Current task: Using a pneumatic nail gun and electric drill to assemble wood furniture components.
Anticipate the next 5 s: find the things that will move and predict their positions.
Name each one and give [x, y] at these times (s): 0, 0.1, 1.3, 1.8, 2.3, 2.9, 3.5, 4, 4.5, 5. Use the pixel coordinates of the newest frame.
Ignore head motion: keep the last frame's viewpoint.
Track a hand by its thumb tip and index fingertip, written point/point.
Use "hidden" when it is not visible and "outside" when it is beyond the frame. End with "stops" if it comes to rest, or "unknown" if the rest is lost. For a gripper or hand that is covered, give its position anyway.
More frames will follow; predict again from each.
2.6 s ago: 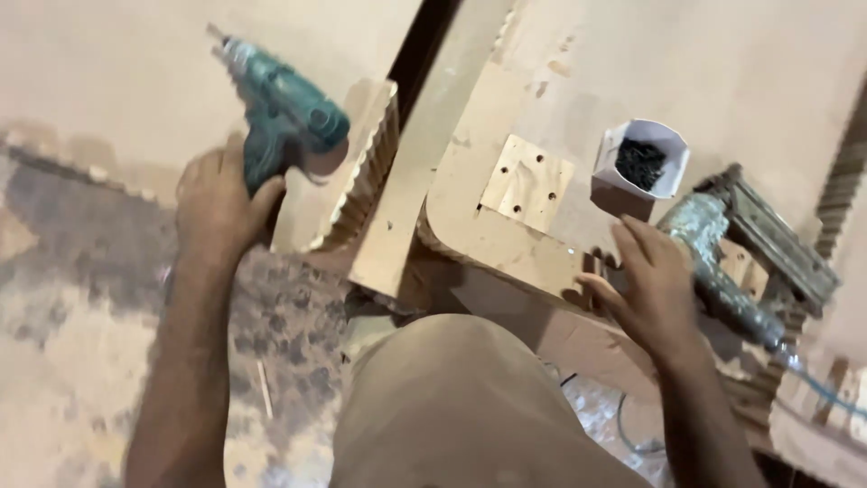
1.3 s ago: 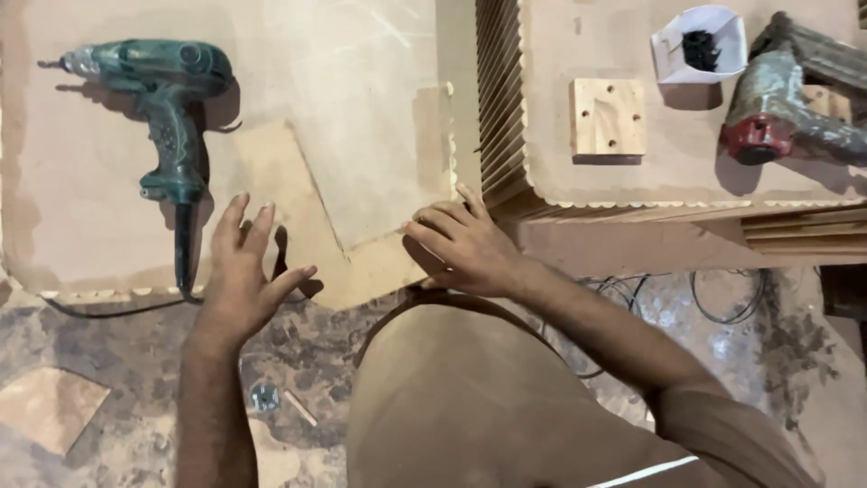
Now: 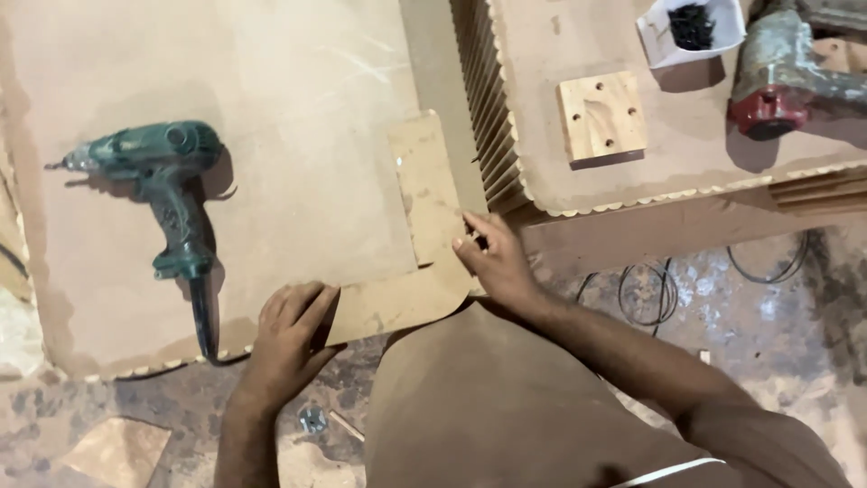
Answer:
L-shaped wooden corner template: [436, 278] [432, 284] [395, 291] [397, 282] [384, 289] [393, 284] [406, 285] [419, 270] [449, 255] [450, 261]
right hand: [456, 241]/[459, 213] [451, 250]/[454, 221] [444, 267]/[444, 249] [444, 266]/[450, 238] [424, 278]/[429, 243] [424, 271]/[428, 213] [425, 265]/[429, 210] [431, 249]/[440, 208] [457, 229]/[450, 193] [460, 233]/[453, 198]

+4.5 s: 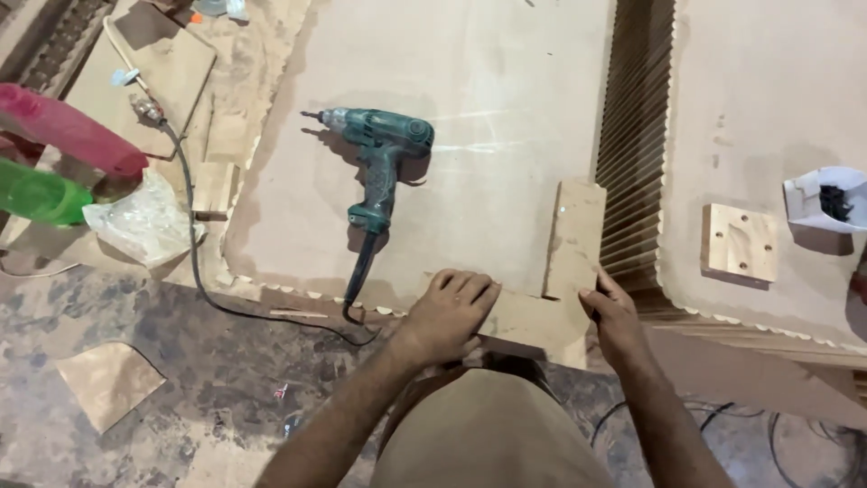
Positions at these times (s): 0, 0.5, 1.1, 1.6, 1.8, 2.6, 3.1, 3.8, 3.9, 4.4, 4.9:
L-shaped wooden corner template: [562, 312] [562, 316] [556, 332] [554, 332] [546, 335] [539, 337] [544, 338] [551, 334] [551, 333] [559, 339] [556, 342]
square wooden block with four holes: hidden hidden hidden hidden hidden hidden hidden [700, 18] [700, 18] [700, 18] [541, 108]
left hand: [480, 341]/[496, 285] [478, 342]/[498, 290] [494, 354]/[508, 300] [494, 366]/[502, 309] [486, 365]/[496, 309] [474, 358]/[486, 303] [478, 359]/[484, 308] [479, 353]/[490, 304] [473, 355]/[487, 304] [483, 353]/[492, 306] [470, 358]/[488, 308]
right hand: [584, 291]/[582, 259] [588, 295]/[585, 264] [580, 272]/[590, 244] [569, 267]/[584, 234] [564, 272]/[583, 235] [563, 273]/[589, 234] [570, 279]/[586, 241] [572, 272]/[587, 240] [588, 263]/[594, 240] [572, 185]/[599, 159] [503, 156]/[569, 81]

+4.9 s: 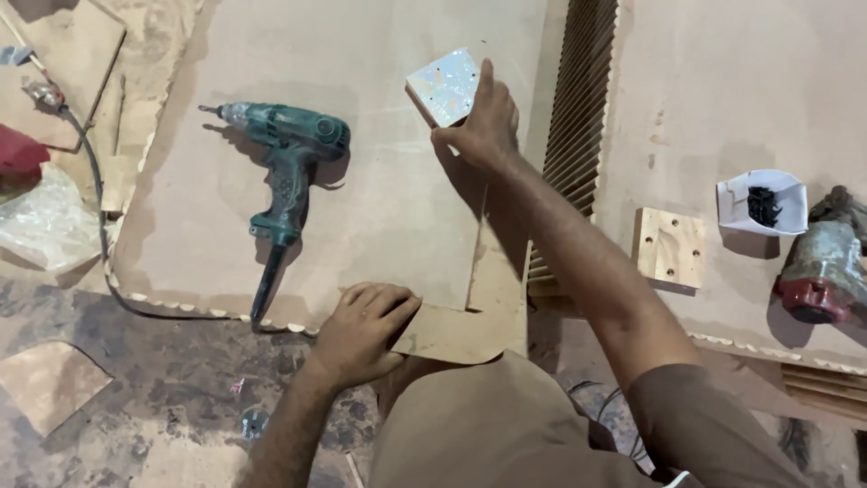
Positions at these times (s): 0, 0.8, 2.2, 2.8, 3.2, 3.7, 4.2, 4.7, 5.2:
L-shaped wooden corner template: [485, 328] [475, 320] [484, 314] [485, 313] [477, 311] [464, 308] [452, 323] [455, 318] [456, 316]
square wooden block with four holes: [444, 88] [432, 255] stops
left hand: [400, 349]/[416, 298] [406, 349]/[415, 309] [405, 339]/[422, 295] [405, 342]/[420, 295] [413, 350]/[416, 294] [394, 347]/[406, 290] [393, 358]/[386, 295] [391, 347]/[388, 284] [388, 343]/[387, 282]
right hand: [434, 141]/[494, 60] [409, 213]/[460, 199] [426, 233]/[458, 235] [471, 238]/[481, 203] [497, 259]/[509, 237] [483, 257]/[510, 230] [475, 267]/[504, 222] [482, 259]/[513, 210] [481, 259]/[515, 210]

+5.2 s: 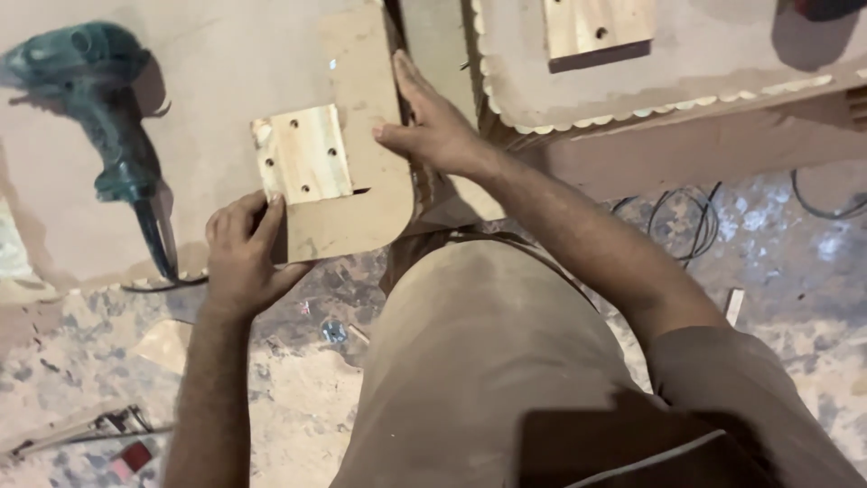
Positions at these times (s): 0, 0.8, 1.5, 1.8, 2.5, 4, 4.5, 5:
L-shaped wooden corner template: [375, 206] [389, 193] [392, 193] [393, 199] [406, 194] [454, 178] [465, 194] [467, 189]
left hand: [314, 258]/[277, 197] [314, 247]/[282, 182] [327, 261]/[285, 186] [338, 266]/[299, 199] [350, 253]/[298, 186] [384, 231]/[350, 166] [355, 261]/[320, 166] [343, 251]/[339, 198]
right hand: [376, 130]/[403, 50] [390, 114]/[403, 40] [388, 119]/[412, 44] [391, 128]/[413, 48] [408, 125]/[428, 54] unknown

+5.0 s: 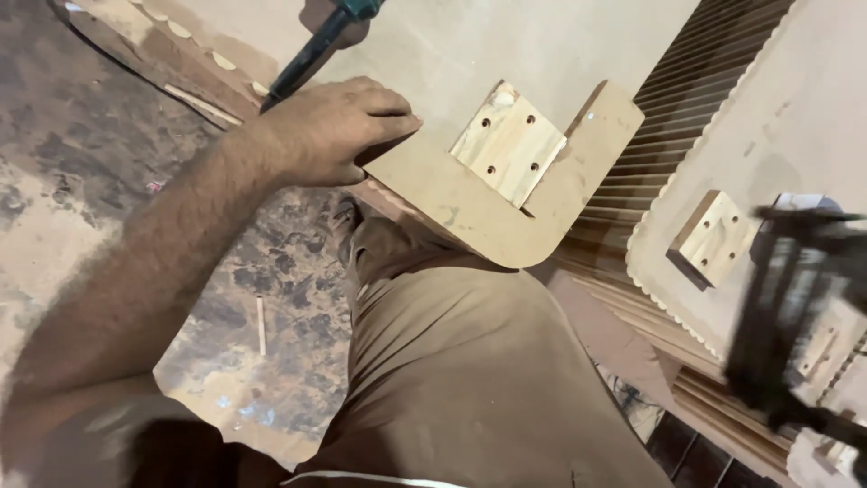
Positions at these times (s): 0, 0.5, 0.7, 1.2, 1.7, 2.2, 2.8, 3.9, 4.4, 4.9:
L-shaped wooden corner template: [526, 233] [527, 229] [515, 226] [498, 225] [485, 215] [462, 197] [482, 221] [472, 223] [467, 227] [452, 222]
pneumatic nail gun with red cap: hidden [759, 280] [726, 276] [688, 258] [774, 273] [860, 312] [720, 184] [622, 135] [586, 106] [561, 158]
left hand: [355, 161]/[414, 118] [375, 158]/[427, 122] [383, 200]/[446, 113] [415, 217]/[454, 133] [398, 207]/[447, 134] [382, 199]/[434, 120] [390, 200]/[429, 125] [394, 215]/[430, 134] [390, 183]/[419, 139] [385, 179]/[407, 129]

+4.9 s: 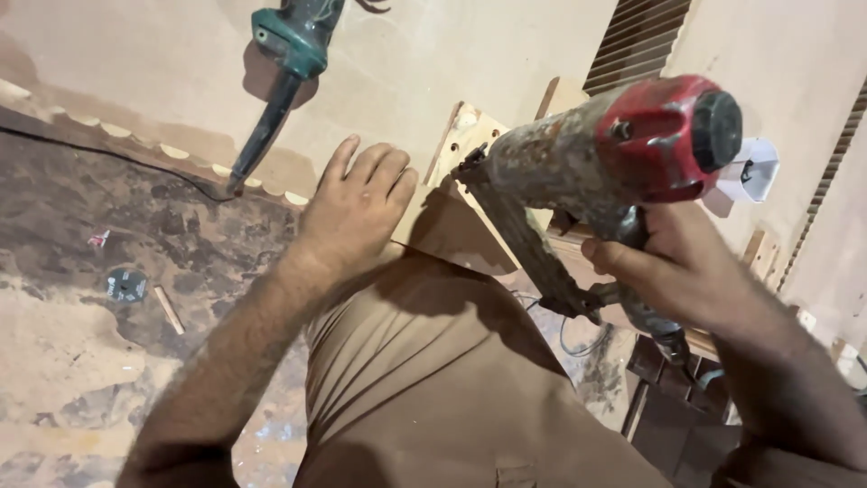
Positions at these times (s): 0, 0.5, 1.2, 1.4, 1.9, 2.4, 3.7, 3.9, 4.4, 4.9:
L-shaped wooden corner template: [471, 241] [487, 232] [524, 225] [527, 227] [504, 229] [397, 173] [61, 124] [161, 171] [278, 172] [266, 123]
pneumatic nail gun with red cap: [589, 190] [629, 219] [697, 253] [713, 261] [679, 167] [762, 201] [561, 12] stops
left hand: [396, 216]/[407, 166] [425, 250]/[409, 163] [433, 240]/[422, 154] [430, 240]/[428, 156] [420, 212]/[434, 174] [288, 241]/[267, 178] [127, 365]/[75, 287] [148, 323]/[66, 236] [112, 195]/[109, 91] [114, 60]/[140, 9]
right hand: [595, 245]/[578, 191] [638, 279]/[629, 211] [678, 307]/[680, 264] [669, 317]/[678, 277] [675, 197]/[652, 170] [717, 234]/[721, 188] [475, 118]/[477, 98] [460, 132]/[464, 114] [471, 114]/[477, 106] [463, 124]/[469, 106]

